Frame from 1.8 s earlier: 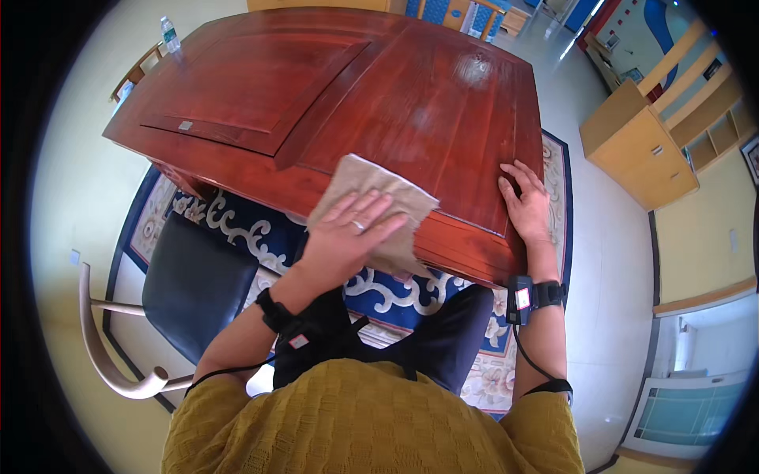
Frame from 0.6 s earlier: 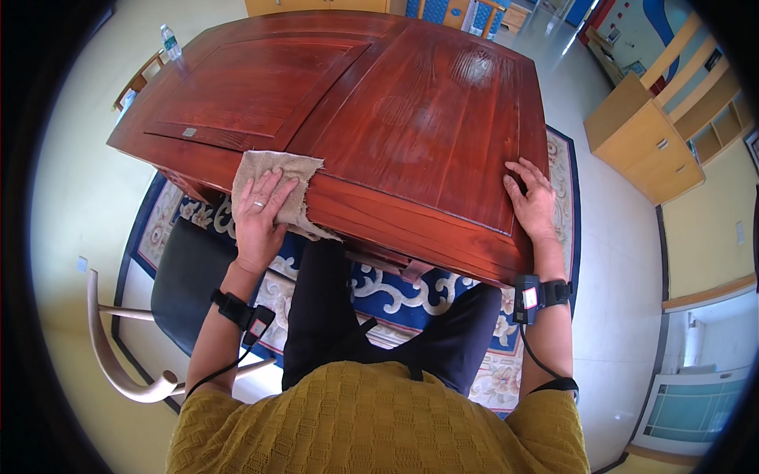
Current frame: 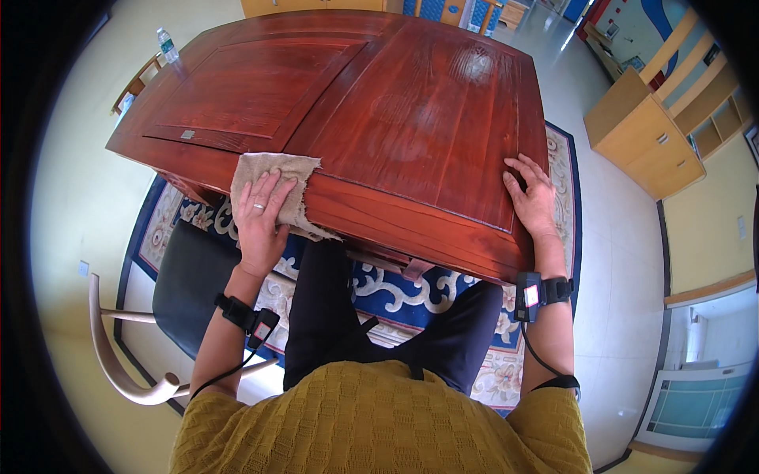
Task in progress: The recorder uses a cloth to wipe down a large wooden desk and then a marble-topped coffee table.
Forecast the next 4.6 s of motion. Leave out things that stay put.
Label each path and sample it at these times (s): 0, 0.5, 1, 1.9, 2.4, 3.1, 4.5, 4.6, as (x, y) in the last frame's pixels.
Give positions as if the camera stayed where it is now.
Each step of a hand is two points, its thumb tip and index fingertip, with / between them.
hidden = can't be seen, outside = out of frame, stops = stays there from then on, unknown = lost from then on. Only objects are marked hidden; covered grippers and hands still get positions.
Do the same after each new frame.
beige cleaning cloth: (277, 191) (276, 191) (276, 191) (273, 191) (271, 190) (280, 196) (353, 232) (360, 239)
left hand: (278, 222)/(293, 180) (278, 222)/(292, 182) (278, 224)/(291, 181) (279, 224)/(289, 183) (282, 224)/(286, 183) (300, 230)/(305, 192) (390, 218)/(390, 201) (379, 196)/(373, 190)

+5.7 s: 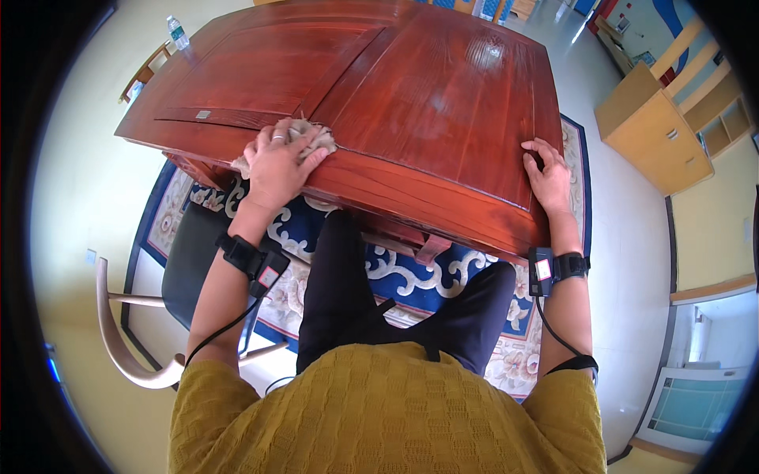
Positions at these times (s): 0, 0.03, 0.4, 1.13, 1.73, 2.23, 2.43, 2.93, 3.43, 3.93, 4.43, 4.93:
beige cleaning cloth: (299, 142) (302, 143) (419, 194) (390, 162) (375, 157) (366, 176) (486, 144) (482, 128) (464, 153) (488, 135) (450, 178) (391, 163)
left hand: (332, 155)/(326, 131) (330, 156)/(323, 132) (459, 199)/(464, 169) (392, 174)/(401, 149) (369, 121)/(383, 91) (312, 131)/(316, 113) (307, 132)/(310, 117) (314, 138)/(322, 126) (317, 137)/(323, 127) (315, 141)/(320, 131) (309, 142)/(317, 131) (308, 143)/(317, 130)
right hand: (528, 157)/(528, 146) (528, 156)/(527, 145) (528, 158)/(528, 147) (527, 158)/(527, 147) (496, 146)/(496, 132) (343, 184)/(336, 144) (473, 140)/(480, 112) (513, 84)/(504, 67) (484, 93)/(485, 70) (485, 150)/(489, 118) (453, 203)/(444, 171) (398, 185)/(389, 153)

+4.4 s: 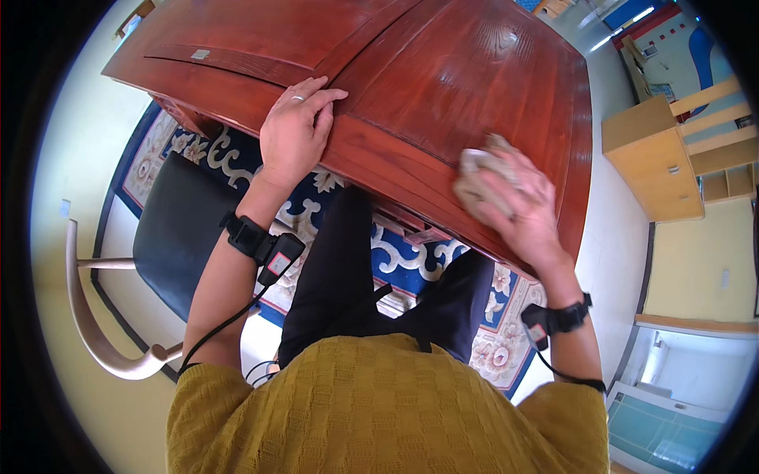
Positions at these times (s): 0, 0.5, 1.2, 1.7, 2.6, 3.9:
beige cleaning cloth: (484, 180) (426, 150) (553, 191) (505, 203) (573, 196) (242, 54)
left hand: (328, 103)/(340, 92) (326, 104)/(339, 90) (328, 98)/(343, 85) (324, 98)/(339, 85) (331, 94)/(346, 82) (271, 61)/(262, 40)
right hand: (479, 206)/(479, 171) (426, 175)/(425, 138) (602, 167)/(614, 139) (490, 246)/(501, 202) (568, 202)/(579, 188) (568, 189)/(572, 175)

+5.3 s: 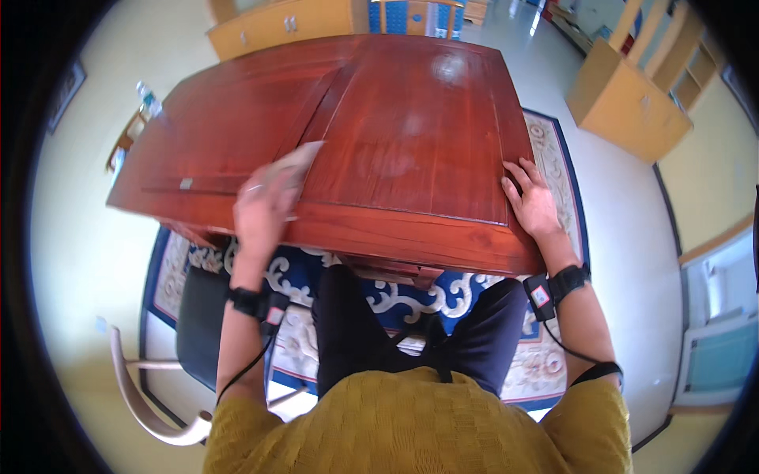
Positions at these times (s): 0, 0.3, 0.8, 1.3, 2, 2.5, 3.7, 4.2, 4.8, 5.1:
beige cleaning cloth: (292, 172) (311, 173) (419, 211) (355, 184) (379, 177) (422, 186) (515, 176) (483, 146) (429, 169) (491, 193)
left hand: (285, 192)/(287, 170) (324, 202)/(325, 183) (405, 169)/(409, 140) (349, 195)/(339, 164) (369, 203)/(366, 170) (421, 216)/(423, 178) (304, 206)/(297, 189) (309, 201)/(305, 184) (303, 199)/(301, 180) (308, 197)/(302, 174)
right hand: (507, 181)/(510, 163) (506, 179)/(511, 162) (505, 180)/(509, 161) (501, 179)/(504, 162) (502, 179)/(506, 163) (506, 178)/(509, 162) (515, 185)/(522, 159) (472, 157)/(476, 134) (422, 191)/(420, 162) (480, 214)/(484, 183)

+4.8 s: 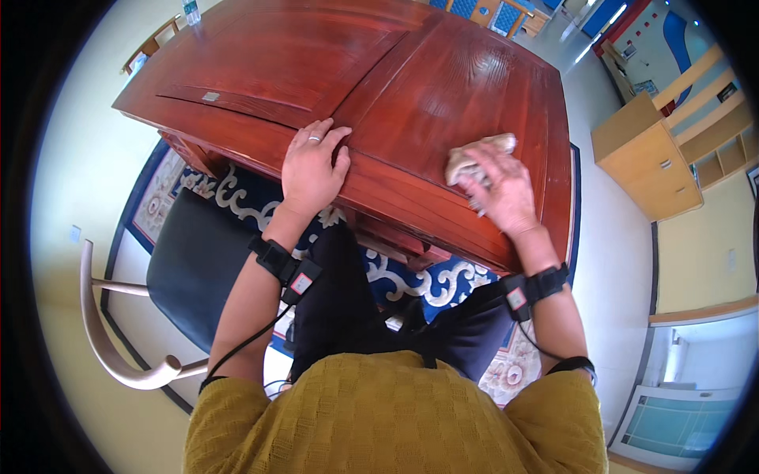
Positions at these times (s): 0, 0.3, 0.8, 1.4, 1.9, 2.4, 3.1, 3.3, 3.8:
beige cleaning cloth: (477, 164) (525, 206) (539, 187) (476, 197) (456, 188) (548, 235) (449, 190) (463, 208) (477, 215)
right hand: (462, 181)/(470, 154) (508, 221)/(521, 195) (528, 188)/(539, 170) (464, 228)/(471, 195) (439, 214)/(447, 183) (538, 246)/(550, 226) (431, 213)/(439, 181) (461, 232)/(467, 197) (509, 207)/(508, 194)

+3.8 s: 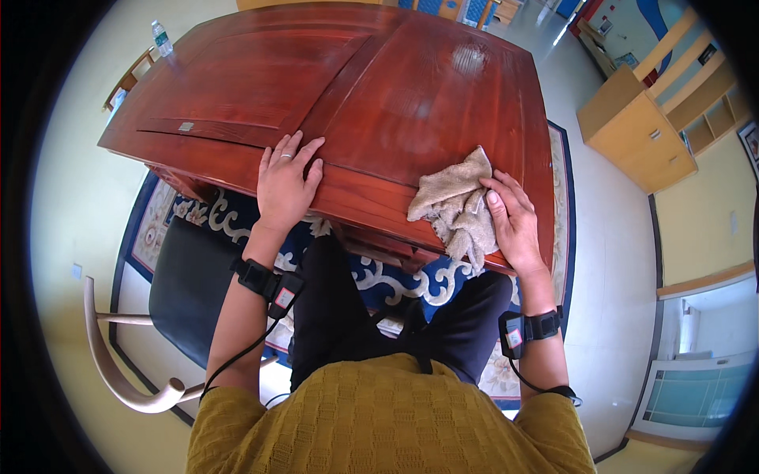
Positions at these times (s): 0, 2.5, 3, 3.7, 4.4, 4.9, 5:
beige cleaning cloth: (457, 206) (407, 162) (406, 163) (406, 164) (418, 176) (345, 138) (385, 149)
left hand: (317, 161)/(319, 138) (411, 196)/(410, 153) (408, 194)/(409, 153) (407, 194)/(409, 155) (408, 206)/(420, 169) (336, 169)/(339, 137) (385, 185)/(378, 157)

